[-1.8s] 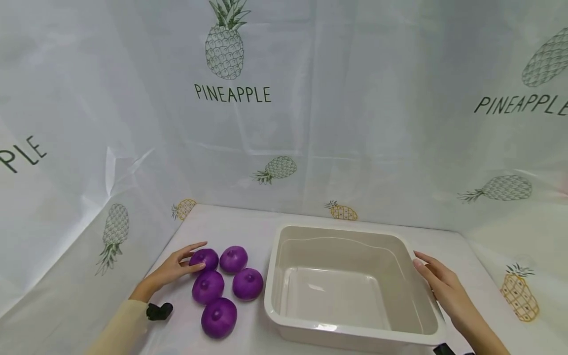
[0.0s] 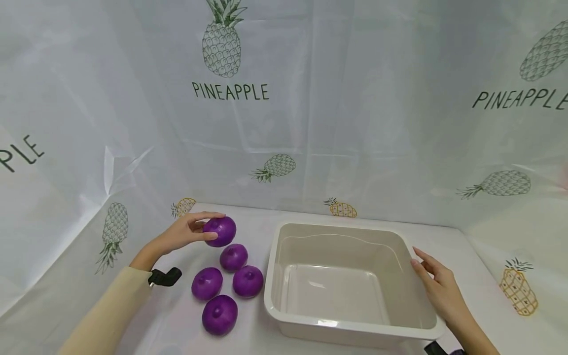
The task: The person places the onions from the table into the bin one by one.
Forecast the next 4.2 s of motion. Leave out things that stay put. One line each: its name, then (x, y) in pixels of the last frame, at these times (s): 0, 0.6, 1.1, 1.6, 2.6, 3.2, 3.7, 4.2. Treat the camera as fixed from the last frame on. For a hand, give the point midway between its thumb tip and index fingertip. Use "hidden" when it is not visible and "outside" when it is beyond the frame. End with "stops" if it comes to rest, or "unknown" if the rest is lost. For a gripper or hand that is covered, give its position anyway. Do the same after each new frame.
purple onion: (219, 231) (256, 220) (288, 223) (329, 231) (372, 268) (384, 296) (386, 303) (381, 311)
left hand: (218, 230) (257, 218) (291, 221) (335, 229) (384, 270) (397, 302) (398, 310) (393, 321)

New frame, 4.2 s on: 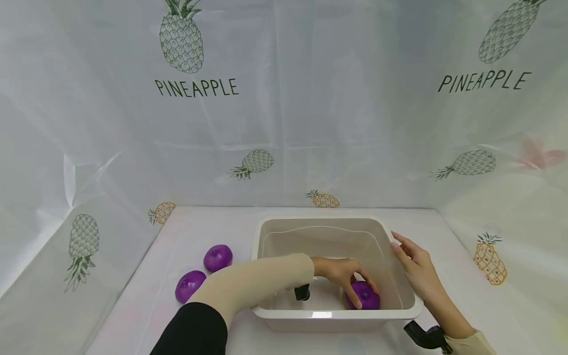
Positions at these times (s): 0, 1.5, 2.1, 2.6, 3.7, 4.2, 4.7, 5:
left hand: (374, 306) (365, 273) (314, 225) (253, 210) (214, 247) (215, 255) (218, 259) (218, 259)

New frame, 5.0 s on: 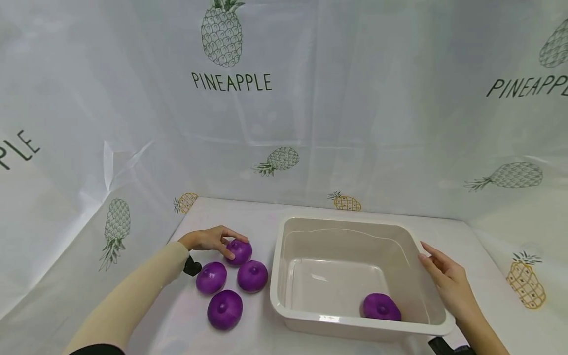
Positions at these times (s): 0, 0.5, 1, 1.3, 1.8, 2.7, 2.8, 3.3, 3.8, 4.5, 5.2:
purple onion: (238, 251) (239, 247) (239, 231) (241, 224) (257, 216) (322, 234) (329, 237) (347, 255) (359, 276) (354, 299) (349, 306)
left hand: (240, 254) (241, 248) (242, 232) (244, 224) (260, 215) (329, 235) (335, 239) (353, 259) (366, 284) (362, 311) (355, 322)

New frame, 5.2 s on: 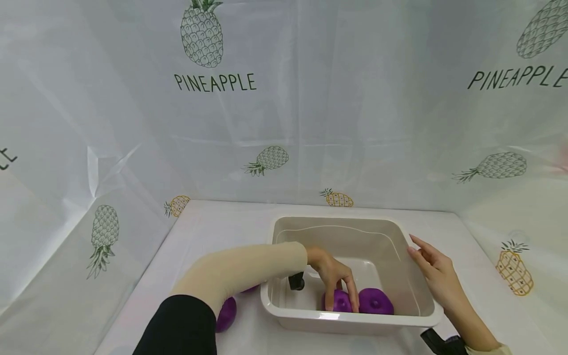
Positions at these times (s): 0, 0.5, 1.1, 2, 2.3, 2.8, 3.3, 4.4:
left hand: (346, 318) (346, 319) (345, 319) (349, 306) (351, 293) (339, 255) (295, 226) (203, 247)

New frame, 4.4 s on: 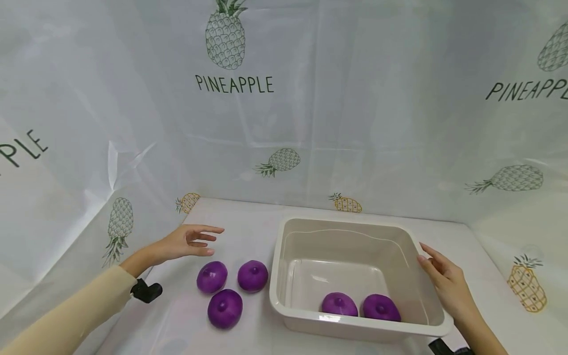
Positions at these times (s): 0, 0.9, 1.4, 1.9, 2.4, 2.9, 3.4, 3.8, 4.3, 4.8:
purple onion: (212, 277) (212, 277) (212, 276) (214, 277) (212, 265) (223, 244) (247, 229) (279, 224) (315, 239) (327, 260)
left hand: (215, 244) (204, 271) (211, 277) (212, 280) (211, 266) (221, 245) (247, 229) (279, 225) (317, 241) (331, 266)

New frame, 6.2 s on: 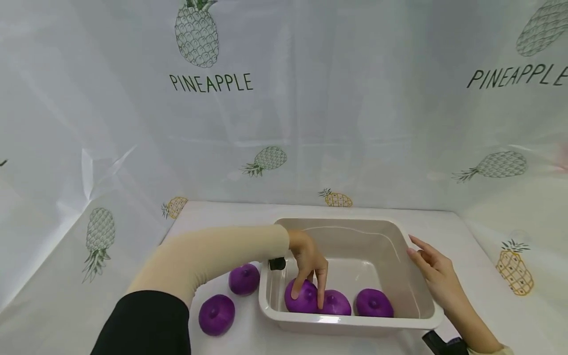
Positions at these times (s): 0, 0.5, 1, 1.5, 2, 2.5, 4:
left hand: (310, 308) (308, 315) (311, 317) (309, 313) (312, 301) (324, 273) (241, 257)

